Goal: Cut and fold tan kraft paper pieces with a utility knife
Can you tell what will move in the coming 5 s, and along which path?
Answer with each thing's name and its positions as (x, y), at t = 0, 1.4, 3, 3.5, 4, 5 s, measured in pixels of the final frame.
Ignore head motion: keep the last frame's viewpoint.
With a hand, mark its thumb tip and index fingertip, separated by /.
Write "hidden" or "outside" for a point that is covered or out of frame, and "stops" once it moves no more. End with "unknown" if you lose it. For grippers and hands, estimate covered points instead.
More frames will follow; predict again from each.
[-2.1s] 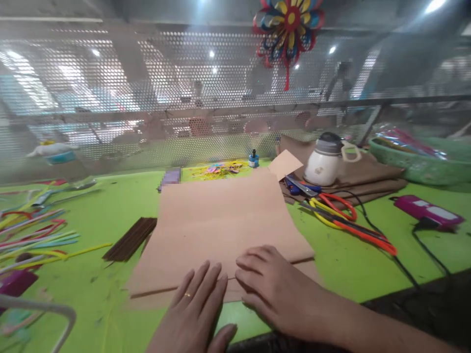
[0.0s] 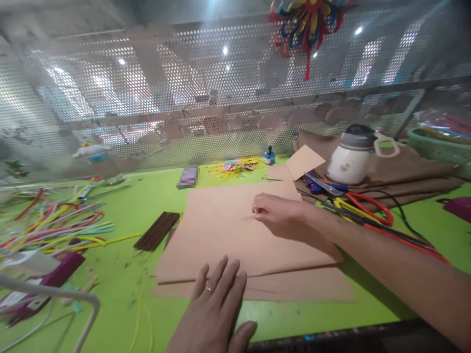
tan kraft paper sheet: (244, 230) (243, 226) (241, 221) (242, 225) (241, 227) (244, 222)
left hand: (248, 325)/(249, 279) (264, 323)/(255, 263) unknown
right hand: (258, 216)/(260, 220) (258, 213)/(259, 218) (254, 281)/(248, 258) (269, 303)/(257, 256) (281, 301)/(274, 257) (329, 264)/(331, 270)

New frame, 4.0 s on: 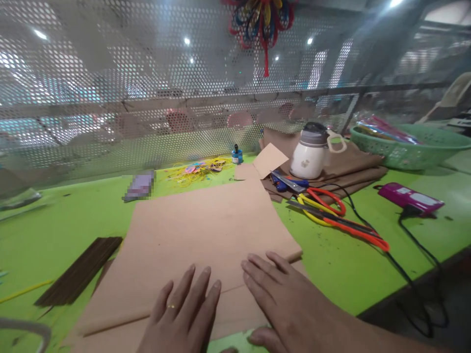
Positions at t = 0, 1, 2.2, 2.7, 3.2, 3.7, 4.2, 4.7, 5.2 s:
tan kraft paper sheet: (202, 247) (203, 243) (211, 251) (204, 260) (204, 255) (195, 244) (201, 242) (192, 246) (201, 247)
orange and black utility knife: (347, 227) (347, 227) (347, 227) (347, 227) (347, 227) (347, 227) (347, 227) (324, 214) (313, 225)
left hand: (227, 350)/(221, 288) (226, 352)/(221, 290) outside/(199, 307) outside/(108, 345) outside (235, 264)/(241, 241) (233, 258)/(236, 230) (229, 252)/(226, 229) (227, 251)/(226, 231)
right hand: (248, 340)/(241, 279) (295, 281)/(299, 283) unknown

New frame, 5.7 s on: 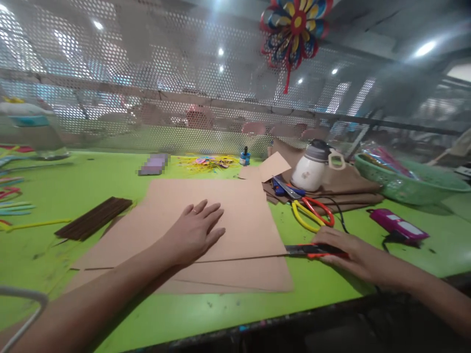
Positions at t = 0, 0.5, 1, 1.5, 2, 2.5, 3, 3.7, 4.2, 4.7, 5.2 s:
tan kraft paper sheet: (200, 218) (203, 215) (202, 214) (201, 215) (200, 216) (202, 216) (202, 215) (201, 218) (206, 226) stops
orange and black utility knife: (313, 252) (319, 252) (317, 252) (314, 257) (308, 257) (296, 259) (290, 259) (273, 265) (293, 261) (283, 275) (301, 295)
left hand: (224, 229)/(225, 212) (223, 230)/(229, 215) (223, 229)/(229, 216) (223, 229)/(229, 216) (223, 229)/(229, 216) (224, 230)/(230, 217) (224, 230)/(231, 217) (225, 230)/(230, 217) (221, 242)/(219, 242) (209, 246)/(222, 232) (209, 246)/(222, 233)
right hand: (320, 256)/(311, 252) (323, 260)/(306, 247) (322, 262)/(306, 248) (320, 265)/(305, 252) (316, 266)/(302, 254) (302, 265)/(290, 254) (298, 268)/(285, 257) (280, 272)/(269, 262) (302, 268)/(288, 256) (295, 283)/(277, 267) (319, 302)/(299, 281)

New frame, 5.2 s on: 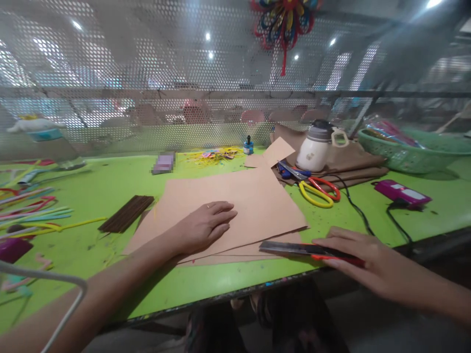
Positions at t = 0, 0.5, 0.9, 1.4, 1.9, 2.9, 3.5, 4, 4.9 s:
orange and black utility knife: (313, 252) (348, 244) (311, 236) (282, 239) (281, 247) (239, 260) (210, 274) (197, 278) (320, 188)
right hand: (328, 258)/(310, 245) (358, 256)/(345, 240) (320, 242)/(307, 232) (285, 245)/(274, 237) (294, 254)/(276, 242) (252, 267)/(242, 265) (226, 280)/(219, 282) (211, 285)/(210, 288) (317, 197)/(314, 190)

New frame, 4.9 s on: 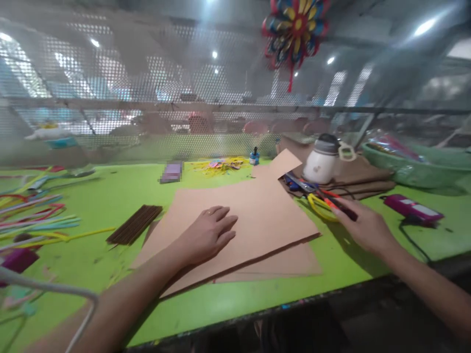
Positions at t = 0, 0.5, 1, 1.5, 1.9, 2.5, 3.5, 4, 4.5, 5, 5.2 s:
tan kraft paper sheet: (232, 224) (228, 218) (223, 216) (260, 163) (240, 227) (239, 198) (229, 197) (239, 202) (247, 207) (246, 213) (248, 217)
orange and black utility knife: (333, 202) (337, 221) stops
left hand: (234, 233)/(238, 221) (229, 231)/(235, 217) (204, 200)/(209, 200) (167, 176)/(202, 180) (225, 220)/(220, 196) (220, 214)/(223, 207) (226, 208)/(228, 194) (231, 213)/(238, 211) (241, 219)/(247, 217) (233, 215)/(243, 217) (234, 218)/(244, 221)
right hand: (331, 212)/(326, 204) (281, 224)/(270, 207) (274, 233)/(258, 238) (278, 162)/(268, 163) (255, 208)/(248, 204) (261, 209)/(257, 215) (255, 214)/(263, 233) (267, 198)/(269, 204) (267, 198)/(270, 209) (262, 204)/(276, 216) (265, 202)/(260, 208)

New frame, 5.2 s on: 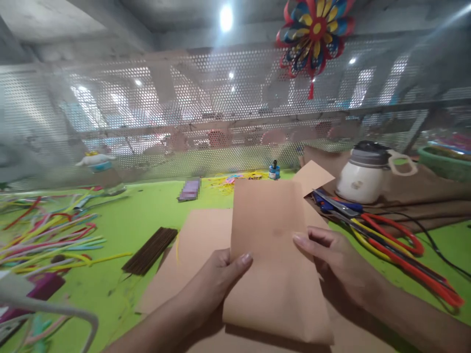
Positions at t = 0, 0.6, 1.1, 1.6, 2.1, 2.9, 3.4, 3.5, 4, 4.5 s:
tan kraft paper sheet: (274, 255) (272, 251) (271, 251) (272, 251) (272, 245) (274, 249) (270, 245) (270, 244) (272, 238) (273, 240)
left hand: (256, 257)/(269, 257) (256, 254)/(268, 249) (256, 256)/(269, 251) (255, 257)/(265, 246) (260, 260)/(272, 249) (263, 268)/(275, 258) (257, 256)/(266, 251) (255, 253)/(266, 248) (256, 260)/(267, 262) (259, 260)/(268, 255)
right hand: (297, 238)/(290, 243) (295, 241)/(285, 252) (296, 243)/(284, 253) (295, 244)/(281, 242) (296, 241)/(283, 229) (295, 244)/(283, 230) (289, 257)/(290, 269) (290, 255)/(291, 268) (290, 252)/(277, 250) (289, 256)/(276, 249)

